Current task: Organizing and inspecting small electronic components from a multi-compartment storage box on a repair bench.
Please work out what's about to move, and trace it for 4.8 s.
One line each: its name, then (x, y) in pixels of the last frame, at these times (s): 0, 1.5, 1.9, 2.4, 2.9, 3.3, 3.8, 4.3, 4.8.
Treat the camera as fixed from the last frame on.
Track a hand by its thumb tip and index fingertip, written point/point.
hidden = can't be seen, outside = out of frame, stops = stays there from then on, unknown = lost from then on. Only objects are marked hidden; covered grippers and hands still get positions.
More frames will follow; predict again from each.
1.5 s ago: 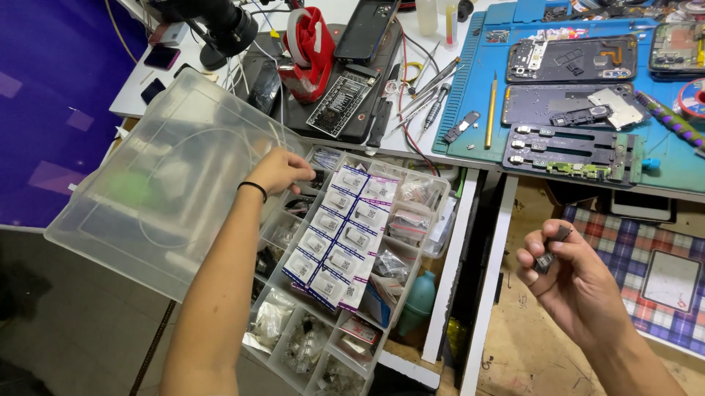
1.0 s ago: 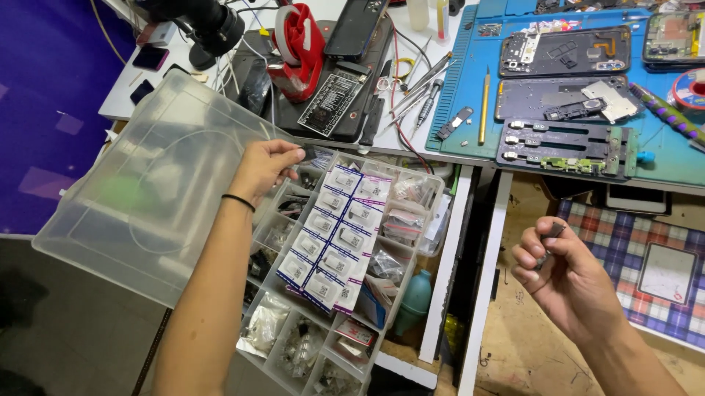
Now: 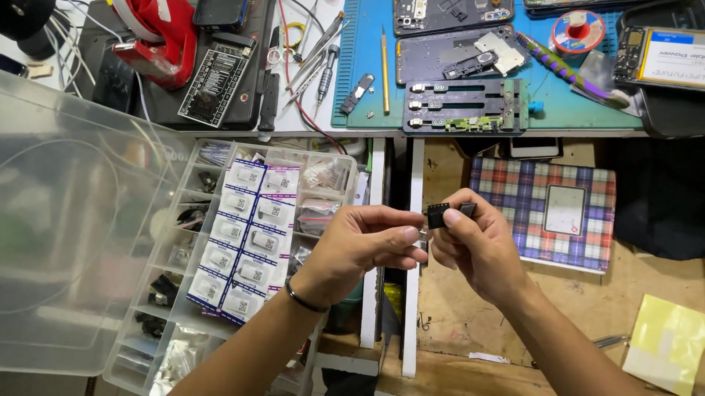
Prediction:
black plastic phone module: (446, 213) (445, 216) (444, 215) (445, 215) (444, 216) (440, 219) (431, 226) (449, 211) (448, 212)
small silver metal component: (422, 236) (440, 271) (436, 262) (438, 269) (415, 236) (400, 233) (400, 233) (223, 171) (104, 227)
left hand: (416, 233)/(422, 221) (430, 289)/(435, 286) (428, 283)/(433, 278) (427, 284)/(435, 282) (409, 250)/(409, 245) (391, 232)/(391, 229) (393, 233)/(393, 231) (217, 182)/(218, 170) (134, 213)/(139, 211)
right hand: (447, 214)/(438, 218) (444, 216)/(445, 226) (444, 215)/(448, 226) (444, 215)/(449, 226) (444, 215)/(447, 225) (440, 219)/(440, 229) (430, 226)/(431, 237) (448, 212)/(452, 222) (447, 211)/(449, 222)

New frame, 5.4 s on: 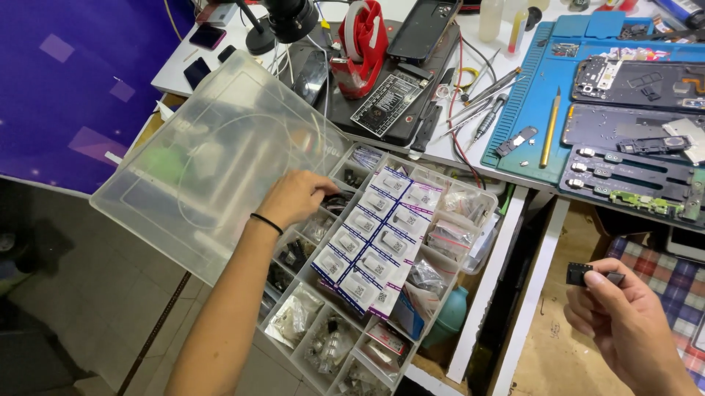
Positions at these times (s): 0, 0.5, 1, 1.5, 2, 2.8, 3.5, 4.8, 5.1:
black plastic phone module: (590, 276) (599, 273) (594, 272) (598, 272) (585, 275) (556, 280) (566, 280) (568, 292) (590, 294)
small black and silver speaker part: hidden hidden hidden hidden (412, 170) (586, 318) (547, 281) (553, 297) (542, 264)
left hand: (325, 190)/(341, 191) (337, 167)/(340, 172) (355, 182)/(342, 172) (354, 183)/(348, 183) (405, 177)/(401, 180) (567, 326)/(564, 324) (539, 284)/(534, 285) (545, 294)/(543, 285) (535, 277)/(531, 274)
right hand: (589, 273)/(592, 286) (597, 271)/(598, 284) (592, 271)/(594, 281) (594, 270)/(598, 281) (583, 275)/(584, 286) (564, 283)/(553, 286) (566, 281)/(564, 293) (561, 312)/(556, 310) (567, 298)/(557, 283)

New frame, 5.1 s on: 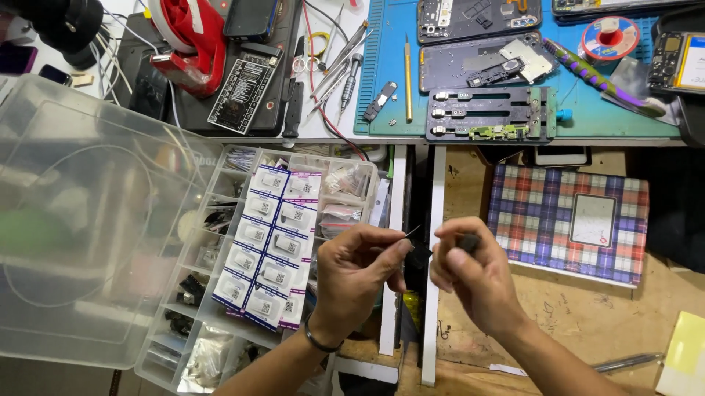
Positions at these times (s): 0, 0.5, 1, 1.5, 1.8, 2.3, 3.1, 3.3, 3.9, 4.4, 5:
black plastic phone module: (467, 243) (452, 227) (482, 217) (488, 211) (486, 211) (485, 211) (472, 252) (458, 237) (463, 237) stops
small black and silver speaker part: (412, 232) (471, 251) (489, 249) (493, 246) (492, 245) (491, 245) hidden hidden hidden hidden hidden
left hand: (409, 248)/(405, 245) (455, 246)/(461, 260) (299, 181)/(298, 187) (230, 191)/(237, 194) (231, 188)/(240, 188) (232, 186)/(236, 189) (410, 262)/(410, 273) (417, 262)/(417, 274) (423, 249)/(427, 240) stops
right hand: (448, 255)/(439, 241) (468, 216)/(440, 223) (488, 200)/(475, 212) (495, 196)/(482, 209) (493, 194)/(480, 209) (491, 195)/(478, 211) (462, 220)/(450, 237) (444, 236)/(438, 249) (444, 236)/(436, 251) (444, 237)/(443, 255) (446, 237)/(444, 255)

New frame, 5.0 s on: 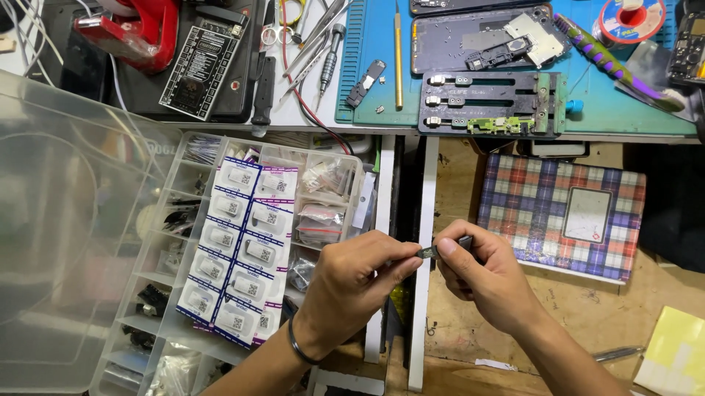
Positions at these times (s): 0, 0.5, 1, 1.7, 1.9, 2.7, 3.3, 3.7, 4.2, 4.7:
black plastic phone module: (464, 243) (465, 245) (466, 245) (454, 232) (465, 230) (492, 215) (487, 215) (480, 222) (465, 233) (471, 238)
small black and silver speaker part: hidden hidden hidden (468, 268) (474, 266) (498, 251) (494, 250) (486, 256) (477, 264) (485, 269)
small dark metal connector: (427, 253) (426, 252) (428, 251) (462, 264) (461, 256) (483, 243) (478, 243) (470, 250) hidden hidden
small silver metal connector: hidden hidden hidden hidden hidden hidden (182, 167) (343, 199) (457, 253) (472, 278)
left hand: (421, 264)/(421, 252) (415, 262)/(416, 256) (417, 262)/(419, 256) (453, 272)/(446, 281) (431, 257)/(427, 260) (206, 188)/(210, 189) (184, 168)/(186, 171) (336, 195)/(337, 186) (448, 247)/(449, 236) (462, 277)/(467, 276)
right hand: (443, 243)/(440, 262) (440, 251)/(431, 253) (441, 249)/(430, 251) (466, 218)/(442, 223) (477, 208)/(453, 223) (509, 191)/(485, 205) (503, 192)/(482, 207) (496, 200)/(468, 211) (473, 213)/(450, 221) (471, 224)/(457, 235)

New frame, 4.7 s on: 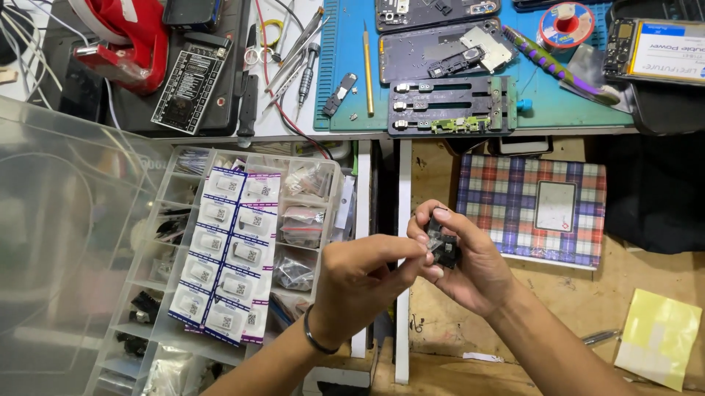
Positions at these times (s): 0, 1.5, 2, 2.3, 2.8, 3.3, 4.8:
small silver metal connector: (430, 256) (437, 249) (438, 249) (435, 247) (433, 245) (425, 240) (411, 233)
left hand: (421, 256)/(425, 254) (414, 263)/(426, 263) (412, 259)/(426, 258) (409, 257)/(427, 255) (419, 258)/(423, 248) (416, 244)/(412, 245) (400, 231)/(408, 253)
right hand: (434, 212)/(423, 224) (433, 228)/(425, 235) (434, 227)/(426, 234) (432, 226)/(426, 234) (431, 225)/(426, 235) (427, 226)/(425, 237) (420, 223)/(427, 243)

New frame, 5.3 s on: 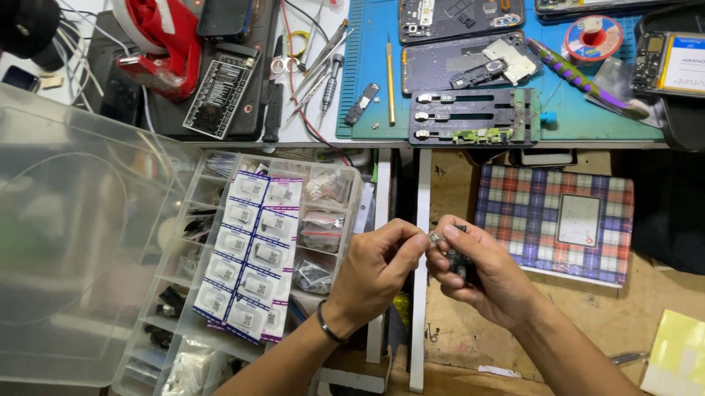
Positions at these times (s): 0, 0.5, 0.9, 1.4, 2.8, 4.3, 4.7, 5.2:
black plastic phone module: (459, 231) (456, 224) (445, 231) (465, 222) stops
small black and silver speaker part: (467, 270) (464, 258) (457, 265) (476, 255) (476, 253) stops
small silver metal connector: (434, 238) (439, 247) (436, 255) (463, 245) (464, 240) stops
left hand: (425, 239)/(429, 252) (431, 246)/(430, 252) (452, 275)/(426, 274) (278, 192)/(262, 226) (199, 198)/(213, 207) (203, 199)/(222, 207) (216, 201)/(219, 193) (219, 203)/(224, 198)
right hand: (442, 227)/(447, 247) (477, 207)/(437, 209) (462, 218)/(429, 221) (473, 207)/(456, 212) (473, 203)/(458, 211) (475, 203)/(461, 212) (475, 204)/(455, 207) (476, 203)/(455, 206)

